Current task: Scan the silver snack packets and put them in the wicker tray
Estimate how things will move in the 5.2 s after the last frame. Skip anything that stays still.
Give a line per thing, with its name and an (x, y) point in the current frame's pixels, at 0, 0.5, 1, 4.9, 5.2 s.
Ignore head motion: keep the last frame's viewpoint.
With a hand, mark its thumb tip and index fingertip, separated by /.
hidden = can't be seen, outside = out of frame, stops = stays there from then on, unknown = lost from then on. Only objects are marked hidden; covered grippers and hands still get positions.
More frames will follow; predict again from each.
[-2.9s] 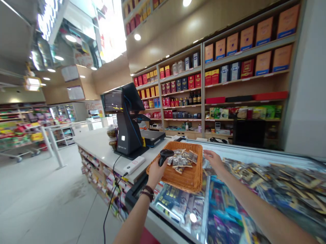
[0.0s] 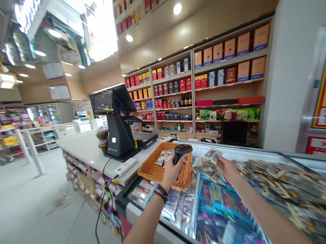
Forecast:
black handheld barcode scanner: (181, 151) (143, 152) (161, 154) (160, 156) (190, 155)
silver snack packet: (213, 157) (171, 150) hidden hidden hidden
left hand: (184, 156)/(181, 162) (146, 155)/(144, 161) (164, 157)/(161, 164) (164, 160)/(160, 166) (194, 161)/(189, 166)
right hand: (216, 155)/(219, 156) (171, 151)/(174, 149) (195, 158)/(196, 155) (190, 157)/(192, 156) (238, 183)/(232, 173)

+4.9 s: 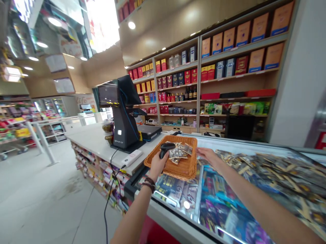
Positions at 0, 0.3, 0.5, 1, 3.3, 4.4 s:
black handheld barcode scanner: (166, 148) (197, 148) (214, 151) (227, 166) (165, 145) (229, 163)
left hand: (170, 151)/(166, 157) (201, 153)/(196, 158) (218, 158)/(211, 163) (233, 173)/(225, 177) (169, 147)/(166, 153) (235, 169)/(228, 172)
right hand: (196, 150)/(197, 149) (245, 175)/(239, 166) (271, 202)/(259, 185) (256, 173)/(262, 173) (204, 148)/(203, 147) (274, 173)/(277, 168)

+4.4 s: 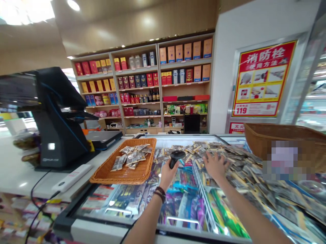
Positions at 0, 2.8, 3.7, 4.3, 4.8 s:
black handheld barcode scanner: (176, 157) (113, 150) (163, 148) (178, 160) (179, 160)
left hand: (180, 161)/(176, 165) (116, 154)/(115, 157) (166, 153)/(163, 159) (180, 167)/(177, 169) (180, 167)/(178, 170)

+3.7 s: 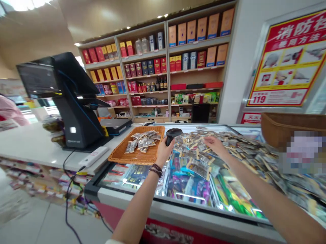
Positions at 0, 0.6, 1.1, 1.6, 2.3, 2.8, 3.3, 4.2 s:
black handheld barcode scanner: (173, 134) (186, 146) (188, 146) (187, 145) (188, 144) (182, 141) (147, 131) (134, 137)
left hand: (176, 139)/(172, 144) (188, 152)/(185, 154) (189, 152)/(186, 155) (188, 152)/(185, 155) (189, 150)/(187, 153) (184, 148)/(182, 151) (149, 136)/(148, 139) (137, 142)/(135, 145)

